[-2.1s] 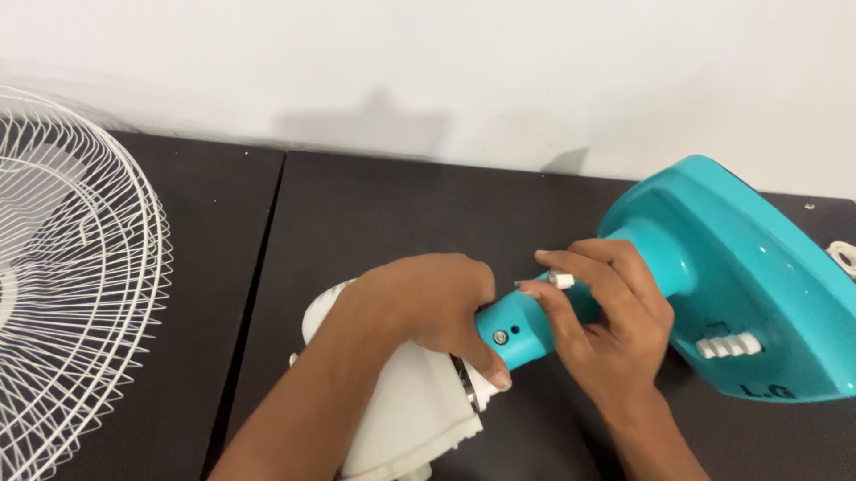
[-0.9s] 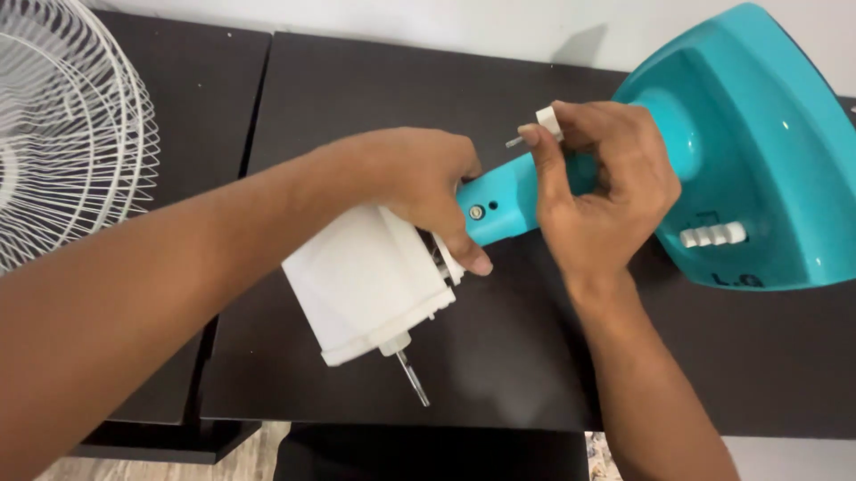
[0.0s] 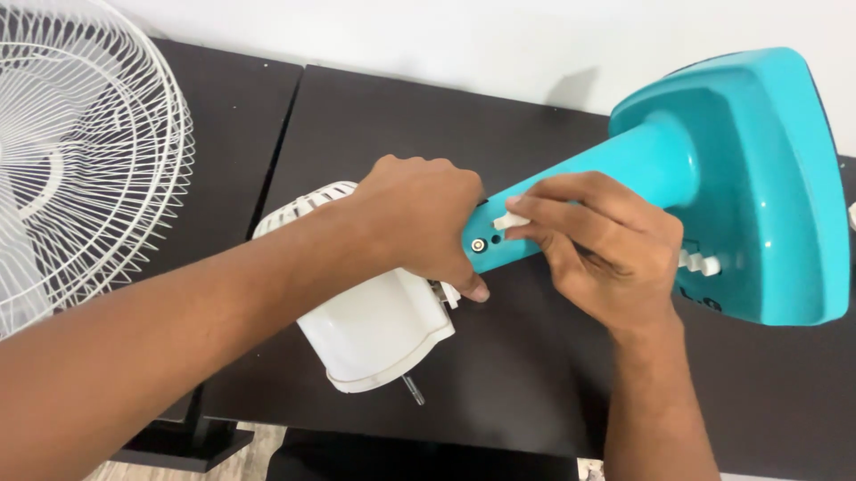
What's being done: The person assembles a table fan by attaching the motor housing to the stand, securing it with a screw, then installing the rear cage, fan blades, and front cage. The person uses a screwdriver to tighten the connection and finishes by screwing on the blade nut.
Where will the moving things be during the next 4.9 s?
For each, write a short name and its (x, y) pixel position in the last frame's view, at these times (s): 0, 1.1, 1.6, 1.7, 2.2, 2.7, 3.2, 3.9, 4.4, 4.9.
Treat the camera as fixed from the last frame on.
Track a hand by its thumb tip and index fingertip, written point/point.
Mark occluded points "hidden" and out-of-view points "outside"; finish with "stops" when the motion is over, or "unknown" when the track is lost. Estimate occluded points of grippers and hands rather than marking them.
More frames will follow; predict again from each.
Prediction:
teal fan stand with base: (682, 180) (681, 161) (691, 157) (693, 155) (681, 154) (688, 149) (686, 150) (676, 150) (684, 145) (669, 138)
white fan motor housing: (361, 301) (369, 313) (370, 317) (370, 316) (365, 321) (368, 320) (367, 323) (364, 327) (366, 327) (373, 324)
white wing screw: (512, 219) (513, 230) (531, 244) (520, 239) (509, 233) (553, 248) (519, 251) (543, 251) (520, 249) (504, 238)
right hand: (515, 211)/(521, 198) (507, 245)/(514, 237) (526, 261)/(540, 226) (520, 259)/(531, 232) (508, 252)/(512, 237) (542, 265)/(563, 227) (521, 267)/(532, 237) (535, 275)/(553, 239) (517, 266)/(530, 229) (476, 260)/(485, 191)

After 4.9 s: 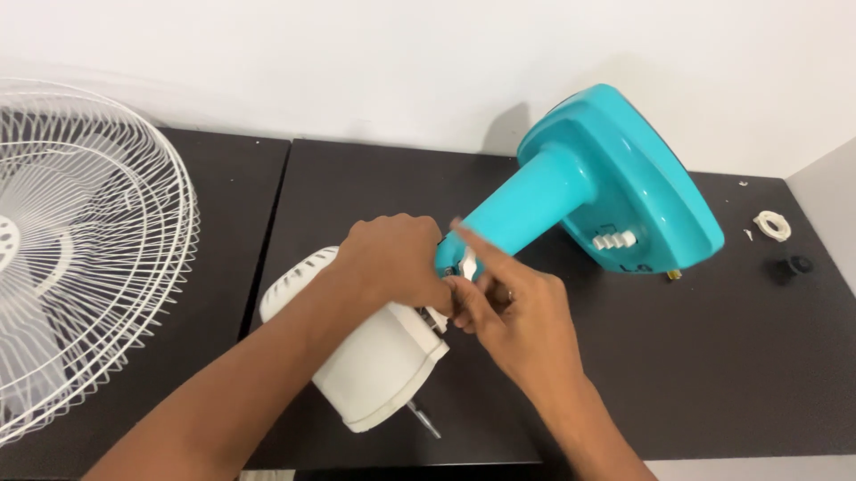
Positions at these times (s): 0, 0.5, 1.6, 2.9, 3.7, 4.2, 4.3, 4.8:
teal fan stand with base: (583, 184) (572, 170) (574, 183) (572, 196) stops
white fan motor housing: (366, 347) (376, 345) (374, 331) stops
white wing screw: (468, 266) (456, 254) (454, 249) (444, 241) (446, 246) (451, 243) (448, 244) (453, 249)
right hand: (448, 284)/(451, 230) (497, 231)/(481, 247) (467, 218)/(462, 214) (494, 207)/(470, 208) (464, 236)/(463, 221) (446, 252)/(453, 218) (458, 233)/(465, 214) (448, 249)/(465, 235)

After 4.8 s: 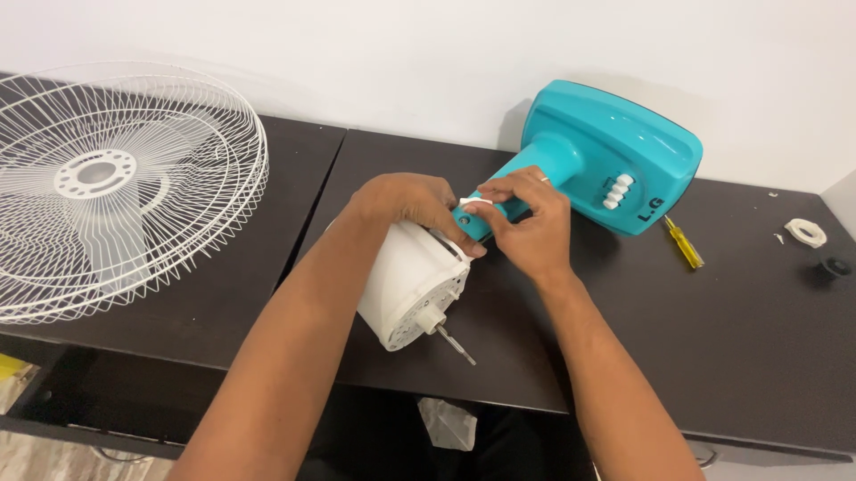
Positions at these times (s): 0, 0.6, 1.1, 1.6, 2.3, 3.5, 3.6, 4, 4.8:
right hand: (471, 203)/(484, 189) (480, 192)/(489, 174) (468, 200)/(488, 177) (480, 209)/(472, 166) (471, 206)/(480, 176) (459, 193)/(484, 164) (467, 191)/(488, 160) (480, 197)/(460, 181) (466, 213)/(489, 161)

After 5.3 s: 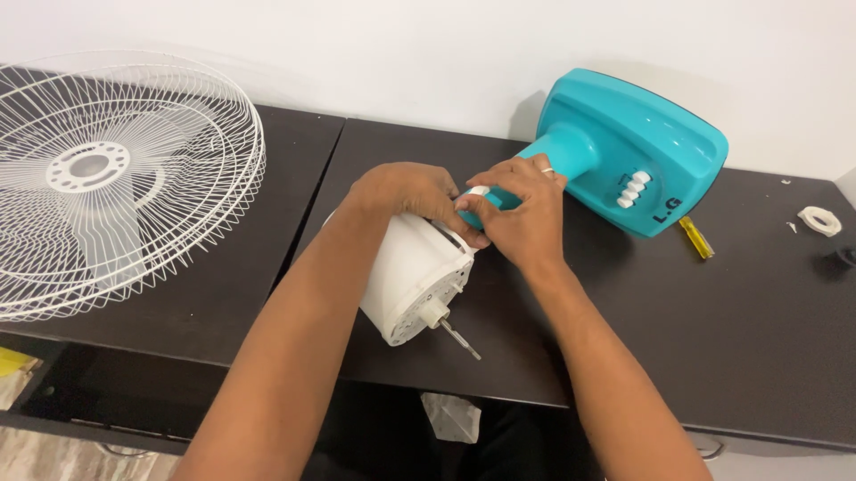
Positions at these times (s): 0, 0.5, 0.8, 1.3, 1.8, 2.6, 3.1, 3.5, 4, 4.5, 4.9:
white fan motor housing: (412, 270) (413, 271) (400, 271) (392, 259) (369, 208) stops
white wing screw: (476, 192) (484, 193) (468, 198) (490, 189) (490, 189) (466, 176) stops
left hand: (476, 253)/(443, 239) (468, 251)/(444, 237) (466, 253)/(433, 237) (483, 284)/(450, 240) (429, 242)/(426, 201) (448, 242)/(433, 204) (452, 241)/(428, 204) (454, 240)/(431, 204) (451, 244)/(428, 208) stops
right hand: (460, 202)/(474, 189) (450, 193)/(479, 195) (475, 184)/(483, 164) (505, 190)/(514, 137) (481, 201)/(497, 160) (449, 171)/(478, 167) (449, 171)/(489, 184) (454, 170)/(483, 183) (468, 219)/(470, 191) stops

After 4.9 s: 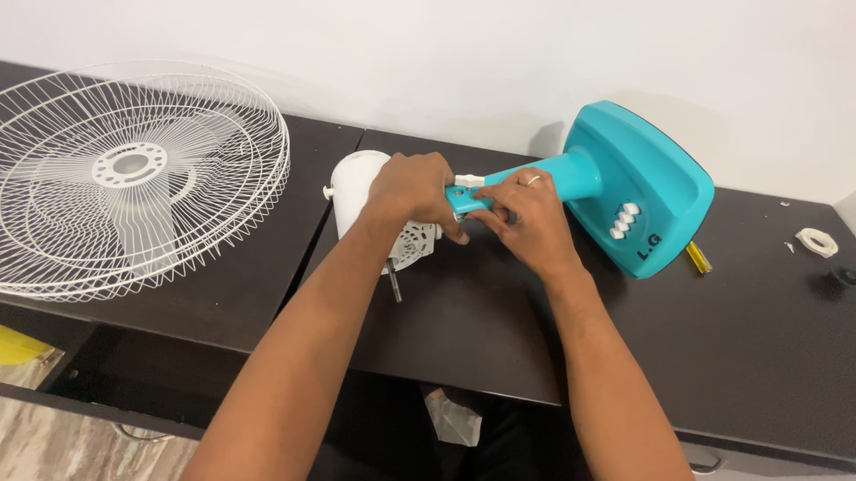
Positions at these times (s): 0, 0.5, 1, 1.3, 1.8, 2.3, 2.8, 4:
teal fan stand with base: (598, 182) (598, 181) (600, 181) (601, 181) (603, 184) (604, 174) (604, 179) (636, 173)
white fan motor housing: (379, 211) (379, 211) (379, 210) (380, 210) (379, 213) (381, 213) (390, 220) (396, 200)
left hand: (455, 246)/(435, 216) (455, 245)/(436, 213) (456, 244)/(443, 195) (454, 243)/(439, 206) (456, 247)/(444, 194) (461, 247)/(450, 192) (444, 180)/(413, 135) (395, 178)/(380, 164)
right hand: (472, 217)/(477, 196) (472, 217)/(469, 190) (479, 215)/(461, 200) (472, 220)/(465, 204) (484, 240)/(483, 222) (647, 225)/(643, 223) (541, 228)/(546, 211) (572, 186)/(555, 179)

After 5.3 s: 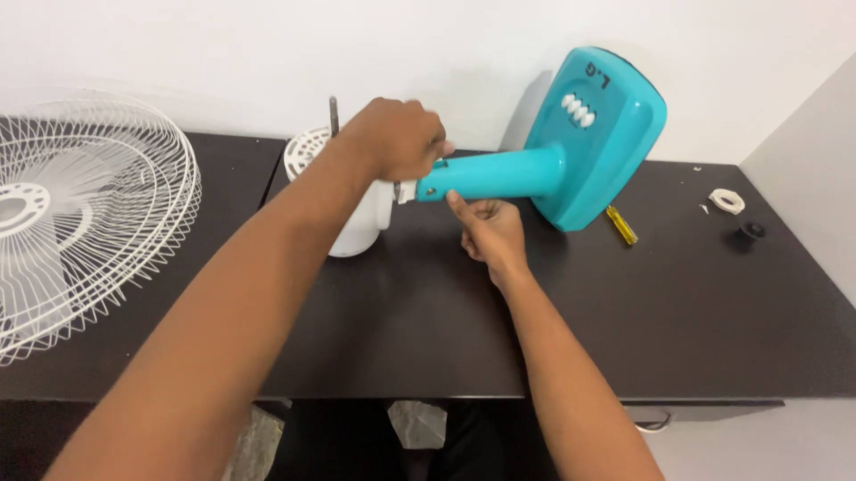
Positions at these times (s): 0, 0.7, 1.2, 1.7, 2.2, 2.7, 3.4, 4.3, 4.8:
yellow screwdriver: (621, 224) (621, 224) (608, 228) (481, 223) (466, 226) (460, 224) (456, 226) (444, 224) (441, 229)
left hand: (451, 139)/(434, 138) (444, 169)/(423, 160) (445, 166)/(412, 159) (445, 164)/(408, 157) (445, 166)/(417, 160) stops
right hand: (450, 194)/(467, 216) (612, 231)/(663, 214) (617, 242)/(629, 233) (499, 223)/(507, 205) (475, 225)/(474, 212) (465, 222)/(466, 209) (453, 220)/(473, 217) (448, 223)/(467, 216) (441, 226)/(467, 219)

